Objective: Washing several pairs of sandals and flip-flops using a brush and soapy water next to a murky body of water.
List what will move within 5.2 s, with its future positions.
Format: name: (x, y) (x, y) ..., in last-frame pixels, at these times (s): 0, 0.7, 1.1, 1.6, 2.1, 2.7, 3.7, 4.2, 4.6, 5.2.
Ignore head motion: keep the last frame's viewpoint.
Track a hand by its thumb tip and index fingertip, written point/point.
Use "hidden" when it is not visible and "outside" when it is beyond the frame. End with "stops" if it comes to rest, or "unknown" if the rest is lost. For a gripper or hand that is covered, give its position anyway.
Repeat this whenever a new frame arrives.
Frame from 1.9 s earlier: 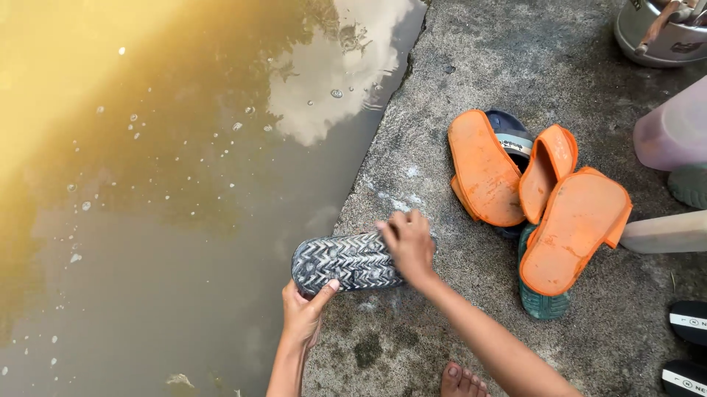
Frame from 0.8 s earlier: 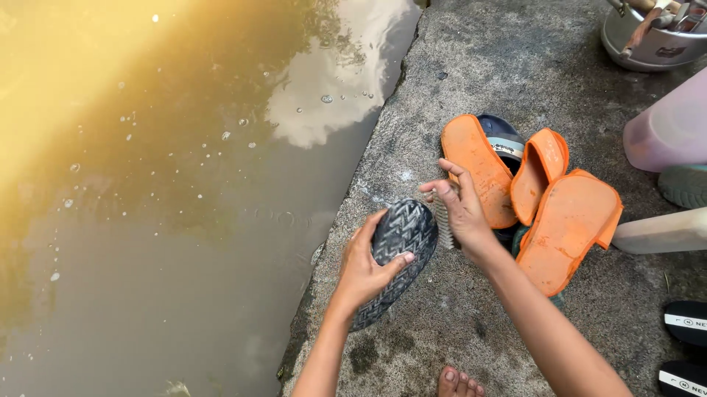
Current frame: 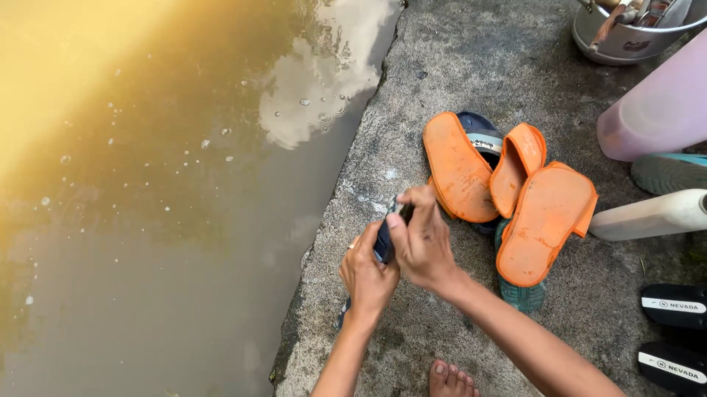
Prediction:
navy slide sandal with zigzag tread: (382, 243) (355, 269) (338, 257) (340, 256) (326, 246) (339, 250) (332, 253) (278, 230) (212, 285) (211, 326)
small dark scrub brush: (404, 212) (348, 239) (350, 223) (371, 228) (345, 247) (371, 229) (347, 223) (419, 245) (424, 265) (424, 265)
left hand: (394, 242)/(386, 227) (357, 255)/(350, 214) (344, 259)/(342, 249) (338, 256)/(329, 228) (342, 251)/(337, 223) (346, 263)/(340, 241) (333, 259)/(321, 244) (288, 215)/(266, 227) (256, 285)/(254, 279) (266, 296)/(265, 297)
right hand: (392, 217)/(407, 199) (335, 238)/(344, 217) (330, 240)/(336, 228) (354, 226)/(360, 223) (331, 247)/(338, 239) (358, 227)/(364, 224) (333, 225)/(340, 219) (372, 246)/(374, 229) (309, 237)/(292, 227) (303, 276)/(298, 263)

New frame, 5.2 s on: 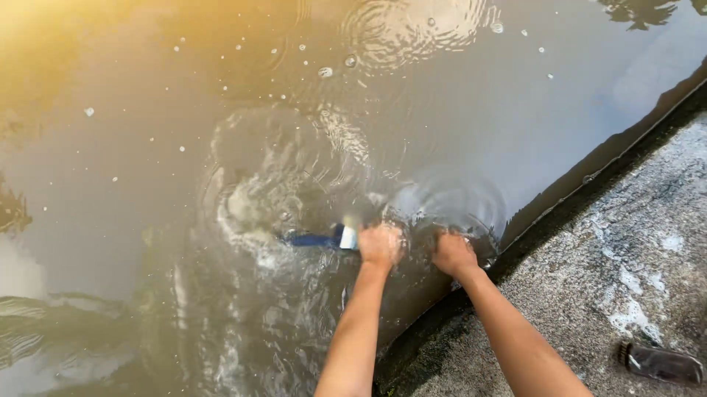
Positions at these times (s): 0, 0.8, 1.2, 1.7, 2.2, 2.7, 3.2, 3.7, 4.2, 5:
navy slide sandal with zigzag tread: (331, 238) (364, 174) (363, 191) (467, 228) (552, 277) (556, 286) (564, 286) (568, 285) (571, 289) (580, 282)
small dark scrub brush: (663, 365) (663, 365) (663, 365) (663, 365) (700, 335) (614, 306) (591, 319) (626, 313) (651, 333) (576, 325)
left hand: (395, 244)/(391, 243) (270, 178)/(290, 166) (269, 192)/(291, 181) (413, 232)/(411, 221) (508, 269)/(495, 253) (524, 277)/(502, 262) (532, 278)/(508, 259) (537, 270)/(514, 256) (539, 271)/(515, 255) (550, 264)/(523, 252)
right hand: (437, 248)/(436, 231) (449, 199)/(448, 195) (428, 199)/(443, 166) (574, 263)/(591, 226) (663, 320)/(674, 292) (596, 312)/(587, 286) (575, 315)/(572, 291) (585, 320)/(590, 295) (598, 323)/(615, 297) (550, 323)/(576, 300)

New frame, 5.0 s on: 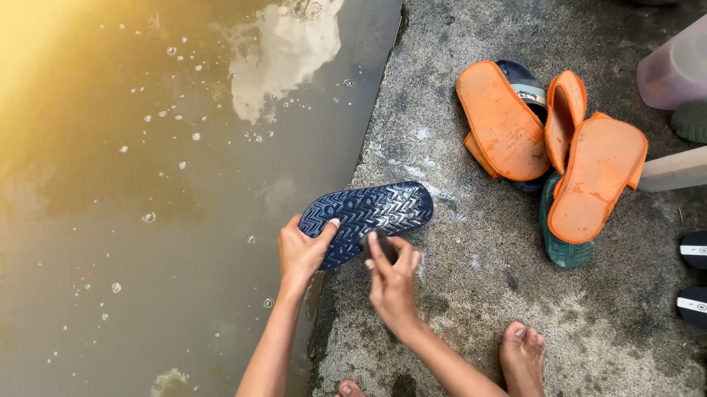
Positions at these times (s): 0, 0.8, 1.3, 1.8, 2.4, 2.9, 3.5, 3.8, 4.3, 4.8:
navy slide sandal with zigzag tread: (365, 218) (368, 218) (369, 221) (371, 224) (370, 222) (387, 210) (388, 206) (395, 200) (400, 200) (403, 199)
small dark scrub brush: (381, 249) (364, 239) (403, 210) (410, 207) (396, 211) (382, 229) (412, 213) (412, 219) (427, 215) (411, 235)
left hand: (334, 222)/(320, 224) (336, 222)/(324, 219) (352, 226)/(335, 213) (361, 243)/(341, 218) (362, 242)/(344, 215) (338, 198)/(357, 207) (356, 186)/(358, 206) (364, 179)/(365, 198) (368, 179)/(369, 198) (367, 175)/(386, 191)
right hand: (381, 256)/(377, 230) (371, 250)/(352, 224) (388, 229)/(383, 201) (388, 221)/(385, 194) (381, 229)/(372, 202) (383, 243)/(368, 214) (392, 229)/(383, 201) (399, 234)/(390, 207) (405, 235)/(402, 210) (391, 250)/(387, 227)

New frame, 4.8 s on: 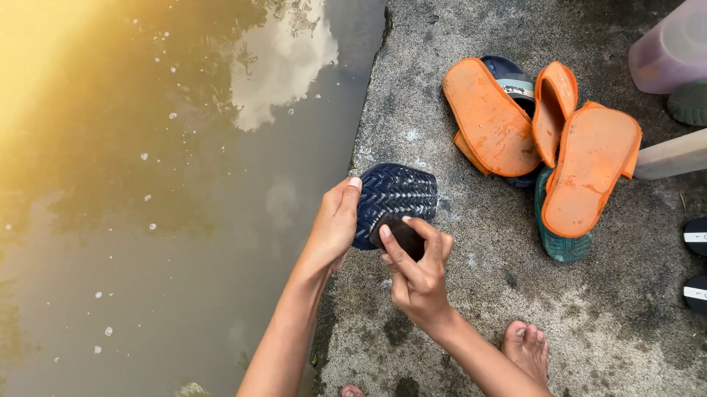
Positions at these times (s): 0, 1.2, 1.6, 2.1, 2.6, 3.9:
left hand: (355, 179)/(375, 194) (362, 172)/(380, 191) (350, 172)/(369, 189) (349, 174)/(370, 181) (350, 173)/(364, 195) (336, 180)/(358, 196)

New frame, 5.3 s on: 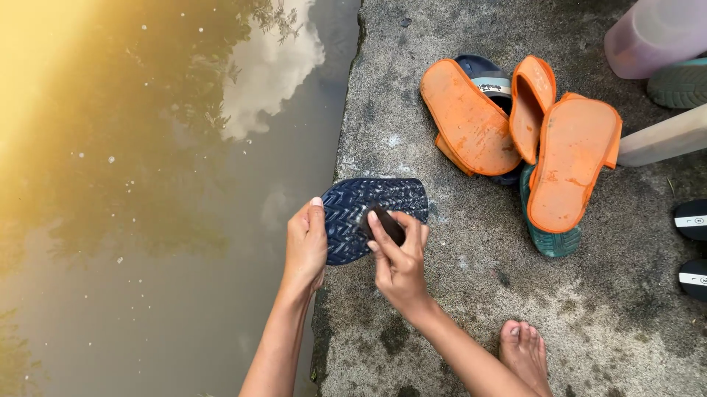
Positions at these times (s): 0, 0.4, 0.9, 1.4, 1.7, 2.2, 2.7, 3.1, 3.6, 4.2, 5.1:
navy slide sandal with zigzag tread: (370, 214) (361, 216) (361, 222) (358, 225) (354, 230) (214, 262) (199, 370) (237, 304) (195, 207) (264, 231) (318, 211)
small dark scrub brush: (383, 226) (366, 246) (436, 223) (417, 203) (419, 196) (308, 235) (325, 240) (286, 272) (354, 137) (391, 142) (423, 132)
left hand: (315, 198)/(339, 212) (297, 205)/(322, 213) (294, 213)/(320, 217) (340, 236)/(328, 219) (334, 243)/(324, 228) (241, 276)/(222, 276) (249, 391)/(246, 376) (274, 299)/(252, 285) (134, 298)/(110, 254) (180, 330)/(165, 272) (271, 282)/(246, 231)
right hand: (373, 242)/(368, 219) (370, 259)/(360, 235) (429, 235)/(428, 211) (411, 213)/(409, 189) (410, 207)/(405, 183) (309, 244)/(303, 221) (317, 257)/(309, 246) (302, 286)/(278, 286) (325, 117)/(328, 114) (369, 125)/(351, 102) (394, 126)/(382, 86)

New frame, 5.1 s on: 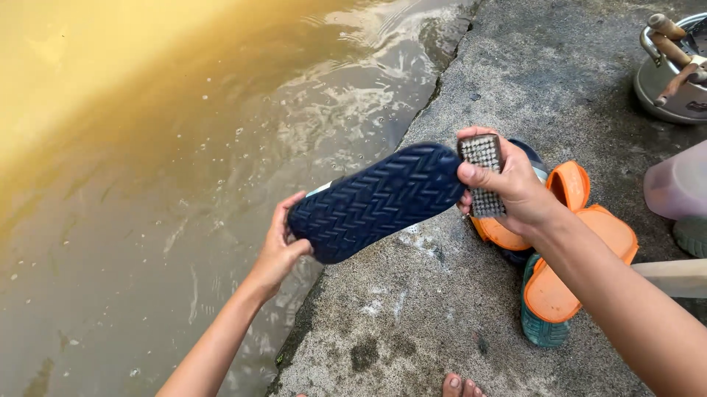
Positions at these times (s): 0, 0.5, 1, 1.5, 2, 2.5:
navy slide sandal with zigzag tread: (376, 202) (406, 234) (420, 236) (427, 240) (398, 210) (398, 226)
small dark scrub brush: (483, 175) (436, 177) (460, 213) (488, 223) (441, 271) (464, 225)
left hand: (308, 243)/(304, 197) (405, 227)/(401, 196) (431, 246)/(410, 226) (450, 268)/(452, 222) (422, 251)/(438, 207) (426, 254)/(430, 205)
right hand: (466, 162)/(466, 134) (415, 204)/(415, 163) (456, 226)/(446, 204) (478, 238)/(475, 208) (422, 288)/(418, 261) (444, 231)/(449, 200)

